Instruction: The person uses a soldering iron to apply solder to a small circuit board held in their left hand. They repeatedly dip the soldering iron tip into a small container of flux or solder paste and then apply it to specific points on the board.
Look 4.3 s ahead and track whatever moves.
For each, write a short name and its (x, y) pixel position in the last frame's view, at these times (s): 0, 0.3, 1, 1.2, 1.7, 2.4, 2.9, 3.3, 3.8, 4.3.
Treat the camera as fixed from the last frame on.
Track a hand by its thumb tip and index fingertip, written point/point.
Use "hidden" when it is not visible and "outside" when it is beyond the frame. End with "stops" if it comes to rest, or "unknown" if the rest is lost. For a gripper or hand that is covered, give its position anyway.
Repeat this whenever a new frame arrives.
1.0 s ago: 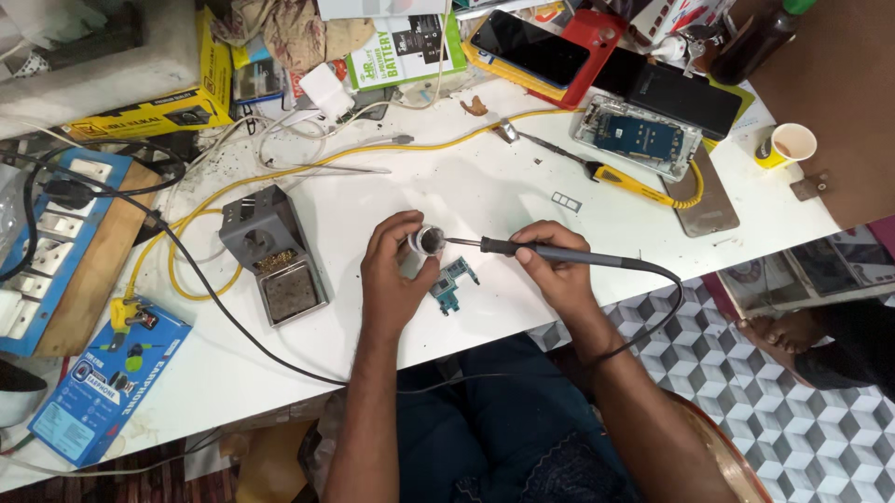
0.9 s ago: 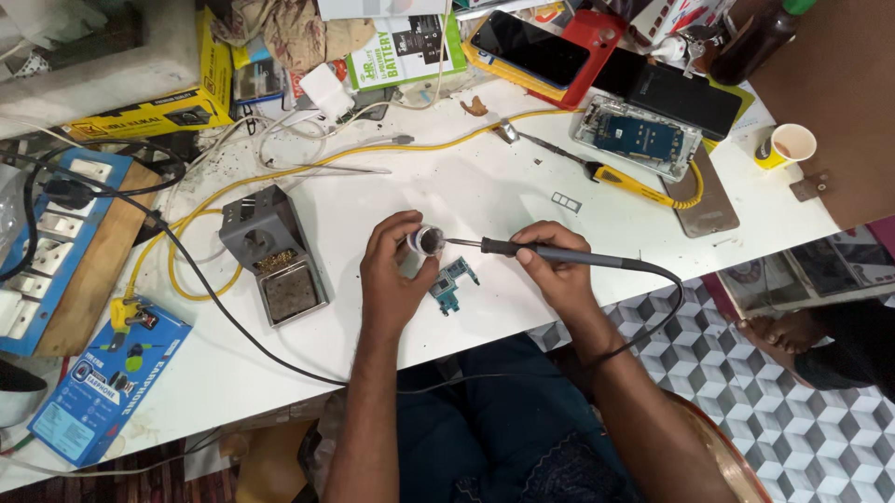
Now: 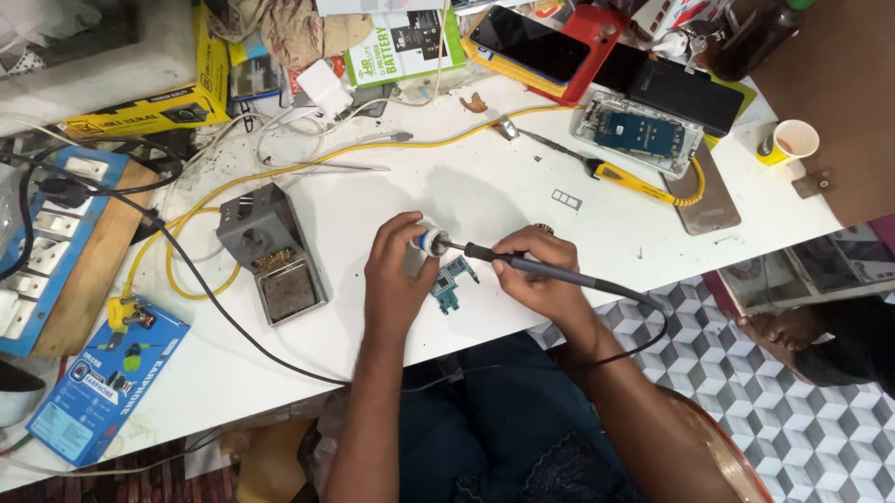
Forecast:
grey-handled soldering iron: (529, 265) (514, 265) (550, 244) (560, 239) (566, 238) (560, 270) (558, 279) (553, 283) (551, 286) (549, 291)
small white solder paste jar: (431, 242) (440, 247) (401, 232) (392, 226) (374, 222) (363, 220) stops
small teal circuit board: (450, 284) (450, 284) (450, 284) (450, 284) (450, 284) (440, 273) stops
left hand: (435, 256)/(423, 229) (439, 261)/(435, 233) (419, 240)/(393, 216) (408, 234)/(380, 215) (390, 232)/(357, 214) (433, 284)/(407, 259) (441, 284)/(418, 260) stops
right hand: (494, 265)/(500, 255) (483, 265)/(488, 251) (527, 242)/(525, 236) (548, 235)/(540, 229) (564, 235)/(551, 229) (534, 275)/(526, 257) (530, 284)/(525, 270) (527, 289)/(520, 271) (527, 292)/(518, 274) (527, 296)/(513, 279)

